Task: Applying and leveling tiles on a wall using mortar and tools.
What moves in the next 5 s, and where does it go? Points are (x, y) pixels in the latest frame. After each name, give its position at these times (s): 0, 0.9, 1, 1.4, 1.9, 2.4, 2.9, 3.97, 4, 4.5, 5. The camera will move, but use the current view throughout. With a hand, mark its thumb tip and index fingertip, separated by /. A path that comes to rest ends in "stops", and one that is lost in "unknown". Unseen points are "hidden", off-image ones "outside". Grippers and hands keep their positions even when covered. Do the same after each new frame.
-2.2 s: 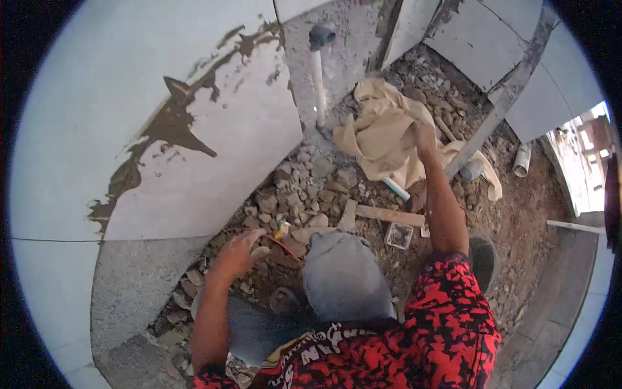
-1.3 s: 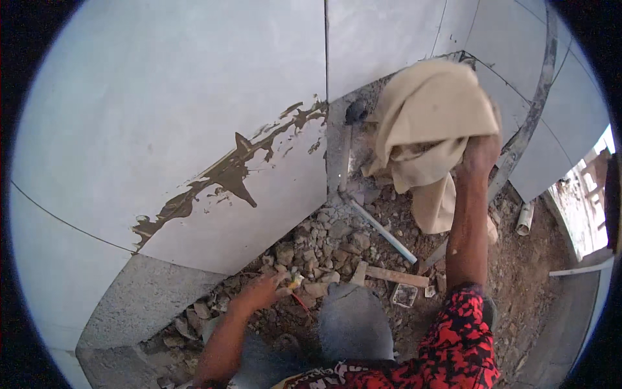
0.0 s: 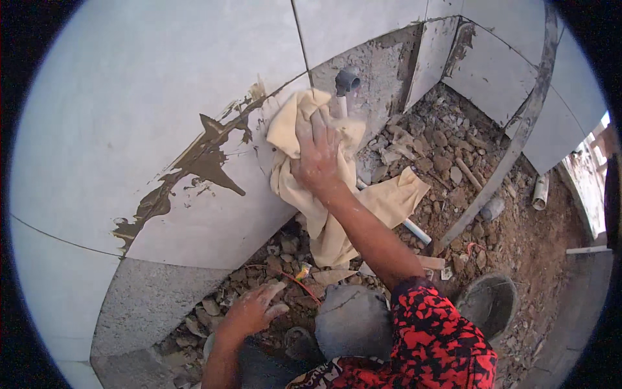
beige cloth: (328, 185) (396, 194) (384, 201) (328, 233) (143, 266) (131, 338) (144, 347) (411, 226) (412, 224) (422, 214) (444, 172)
left hand: (286, 309)/(280, 285) (285, 287)/(275, 274) (283, 286)/(275, 275) (298, 314)/(306, 295) (304, 343)/(301, 327) (303, 367)/(297, 348) (304, 358)/(296, 340) (272, 324)/(265, 307) (268, 315)/(261, 301) (143, 271)/(133, 267) (129, 263)/(129, 264)
right hand: (297, 151)/(301, 114) (318, 196)/(320, 170) (326, 228)/(327, 206) (306, 266)/(280, 246) unknown

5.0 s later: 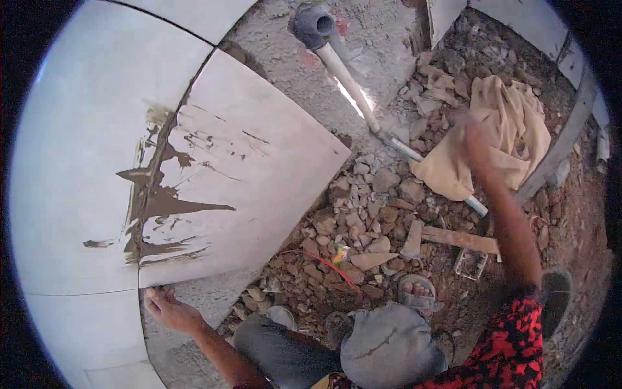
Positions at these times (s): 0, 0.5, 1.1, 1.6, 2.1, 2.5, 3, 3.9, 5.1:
wooden-handled hammer: (451, 239) (451, 239) (427, 208) (420, 50) (385, 34) (368, 46) (368, 39) (371, 37) (365, 246)
left hand: (148, 292)/(152, 289) (136, 291)/(140, 282) (137, 290)/(142, 283) (135, 295)/(143, 285) (139, 292)/(145, 284) (136, 294)/(142, 286) (136, 295)/(146, 289) (138, 292)/(146, 285) (162, 288)/(160, 287)
right hand: (457, 138)/(461, 118) (395, 205)/(393, 193) (428, 223)/(427, 195) (463, 43)/(453, 36) (432, 33)/(420, 25) (411, 33)/(396, 29) (422, 27)/(408, 22) (423, 30)/(409, 23) (372, 219)/(382, 208)

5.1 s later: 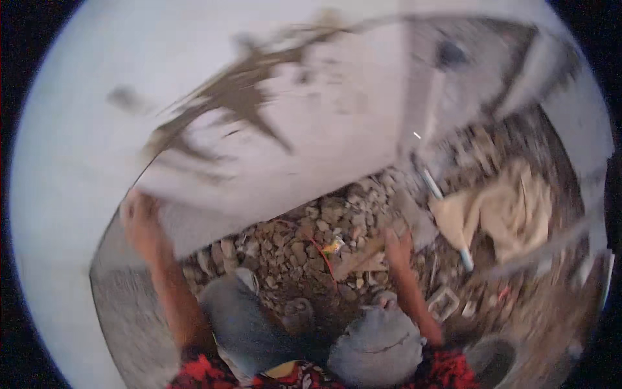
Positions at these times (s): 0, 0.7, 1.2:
wooden-handled hammer: (377, 248) (371, 280) (367, 282)
left hand: (151, 196)/(147, 194) (184, 203)/(176, 188) (201, 209)/(195, 194)
right hand: (386, 228)/(394, 223) (376, 258)/(375, 262) (372, 268)/(376, 260)

